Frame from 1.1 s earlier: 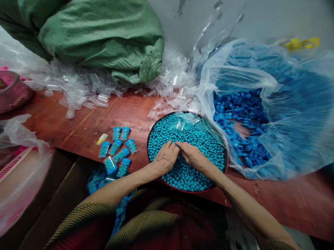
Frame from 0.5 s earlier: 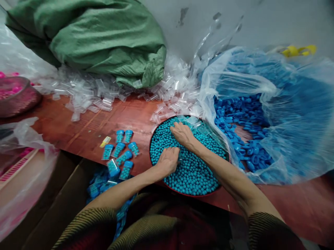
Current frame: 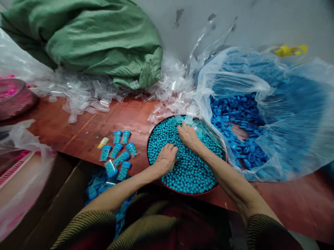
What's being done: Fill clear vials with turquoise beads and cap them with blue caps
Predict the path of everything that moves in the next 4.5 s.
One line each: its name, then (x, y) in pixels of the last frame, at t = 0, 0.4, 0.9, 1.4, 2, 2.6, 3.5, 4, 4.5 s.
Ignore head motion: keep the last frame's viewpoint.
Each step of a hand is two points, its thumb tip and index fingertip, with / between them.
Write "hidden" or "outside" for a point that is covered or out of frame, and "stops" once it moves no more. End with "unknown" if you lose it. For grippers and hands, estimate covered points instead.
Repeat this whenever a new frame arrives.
bunch of clear vials: (176, 156) (180, 152) (182, 155) (181, 153) (183, 152) (184, 152) (176, 149) (171, 148) (172, 149)
left hand: (176, 158)/(178, 153) (180, 160)/(181, 152) (181, 161)/(182, 149) (181, 161)/(182, 149) (182, 162)/(185, 144) (182, 160)/(185, 145) unknown
right hand: (181, 129)/(180, 130) (182, 149)/(177, 145) (187, 134)/(189, 127) (186, 138)/(185, 131) (186, 150)/(182, 146) (196, 135)/(195, 133) (185, 137)/(181, 128) (180, 162)/(177, 155) (182, 161)/(179, 155)

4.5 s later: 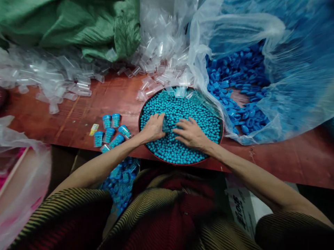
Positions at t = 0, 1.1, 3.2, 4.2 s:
bunch of clear vials: (165, 126) (178, 120) (176, 125) (179, 124)
left hand: (163, 132)/(165, 115) (183, 129)/(175, 110) (178, 130)/(176, 122) (176, 130)/(177, 126)
right hand: (177, 136)/(174, 131) (188, 104)/(181, 106) unknown

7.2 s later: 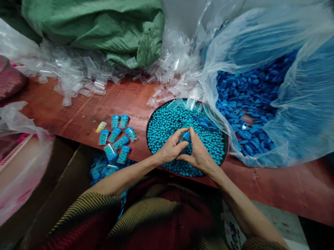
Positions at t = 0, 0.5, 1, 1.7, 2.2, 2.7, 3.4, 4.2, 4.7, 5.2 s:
clear plastic vial: (184, 141) (183, 144) (145, 131) (136, 109) stops
blue cap: (187, 137) (184, 140) (149, 128) (136, 112) stops
clear plastic vial: hidden hidden hidden (184, 133) (187, 134) (184, 133) (191, 137) (186, 139) (188, 137) (188, 143)
blue cap: hidden hidden hidden (202, 132) (193, 133) (188, 131) (195, 136) (190, 138) (191, 135) (191, 140)
left hand: (188, 142)/(189, 130) (189, 142)/(187, 139) (150, 131)/(150, 124) (186, 138)/(186, 134) (185, 136)/(186, 135) (186, 135)/(187, 132) (192, 139)/(194, 129) (193, 142)/(193, 134) (192, 142)/(193, 127) (194, 143)/(193, 138)
right hand: (176, 154)/(189, 126) (175, 153)/(187, 130) (188, 141)/(190, 133) (200, 135)/(199, 131) (195, 137)/(190, 132) (191, 133)/(188, 133) (196, 140)/(194, 138) (196, 144)/(191, 139) (187, 144)/(189, 128) (181, 153)/(190, 133)

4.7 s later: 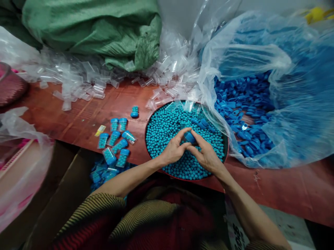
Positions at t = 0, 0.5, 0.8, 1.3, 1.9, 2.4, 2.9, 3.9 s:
clear plastic vial: (186, 140) (187, 145) (182, 145) (124, 125) (132, 119) stops
blue cap: (190, 138) (189, 142) (184, 142) (128, 123) (135, 121) stops
clear plastic vial: hidden hidden hidden hidden (187, 131) (187, 133) (187, 135) (187, 139)
blue cap: hidden hidden hidden hidden (204, 129) (201, 133) (194, 134) (190, 138)
left hand: (190, 144)/(192, 129) (193, 145)/(191, 140) (187, 144)/(187, 140) (132, 127)/(131, 120) (187, 136)/(188, 130) (188, 137)/(189, 133) (187, 136)/(188, 135) (190, 139)/(191, 134)
right hand: (186, 146)/(188, 130) (180, 156)/(189, 135) (174, 155)/(183, 135) (201, 128)/(201, 124) (207, 136)/(198, 129) (202, 137)/(199, 134) (193, 136)/(190, 135) (191, 133)/(193, 139)

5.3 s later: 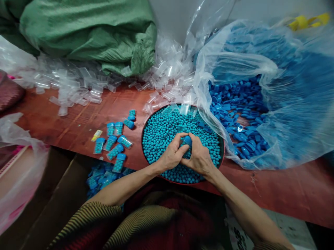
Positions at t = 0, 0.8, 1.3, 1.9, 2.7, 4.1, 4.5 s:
clear plastic vial: (185, 145) (125, 133) stops
blue cap: (187, 142) (129, 130) (126, 128) stops
clear plastic vial: hidden hidden (184, 132) (184, 133) (181, 133) (182, 139) (178, 136)
blue cap: hidden hidden hidden hidden hidden (190, 136) (190, 156)
left hand: (188, 145)/(190, 136) (130, 132)/(130, 124) (182, 136)/(183, 128) (184, 137)/(184, 131) (181, 136)/(182, 131) (180, 141)/(182, 136) (177, 137)/(177, 133)
right hand: (178, 153)/(186, 131) (199, 128)/(199, 120) (203, 132)/(199, 129) (198, 140)/(198, 142) (204, 142)/(194, 142) (193, 136)/(186, 132) (193, 139)/(186, 135)

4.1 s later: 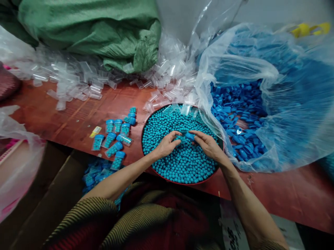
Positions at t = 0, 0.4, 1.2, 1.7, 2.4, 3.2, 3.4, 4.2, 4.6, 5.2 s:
clear plastic vial: (182, 139) (177, 136) (180, 143) (182, 145) (182, 143) (182, 148) (182, 148) (123, 137) stops
blue cap: (190, 136) (189, 156) (189, 145) (188, 145) (194, 144) (184, 145) (184, 144) (119, 138) stops
clear plastic vial: hidden hidden hidden hidden hidden hidden hidden (181, 130) (180, 136) (177, 139)
left hand: (180, 141)/(182, 136) (177, 137)/(176, 133) (180, 146)/(183, 138) (183, 150)/(187, 139) (183, 145)/(185, 138) (186, 147)/(186, 140) (185, 147)/(185, 143) (147, 131)/(147, 123) (184, 133)/(185, 132) (183, 135)/(181, 134)
right hand: (193, 137)/(186, 133) (193, 140)/(186, 135) (189, 143)/(189, 149) (188, 144)/(193, 153) (193, 141)/(192, 143) (175, 156)/(183, 136) (173, 156)/(183, 137) (181, 134)/(178, 128) (182, 133)/(181, 132) (223, 128)/(222, 125)

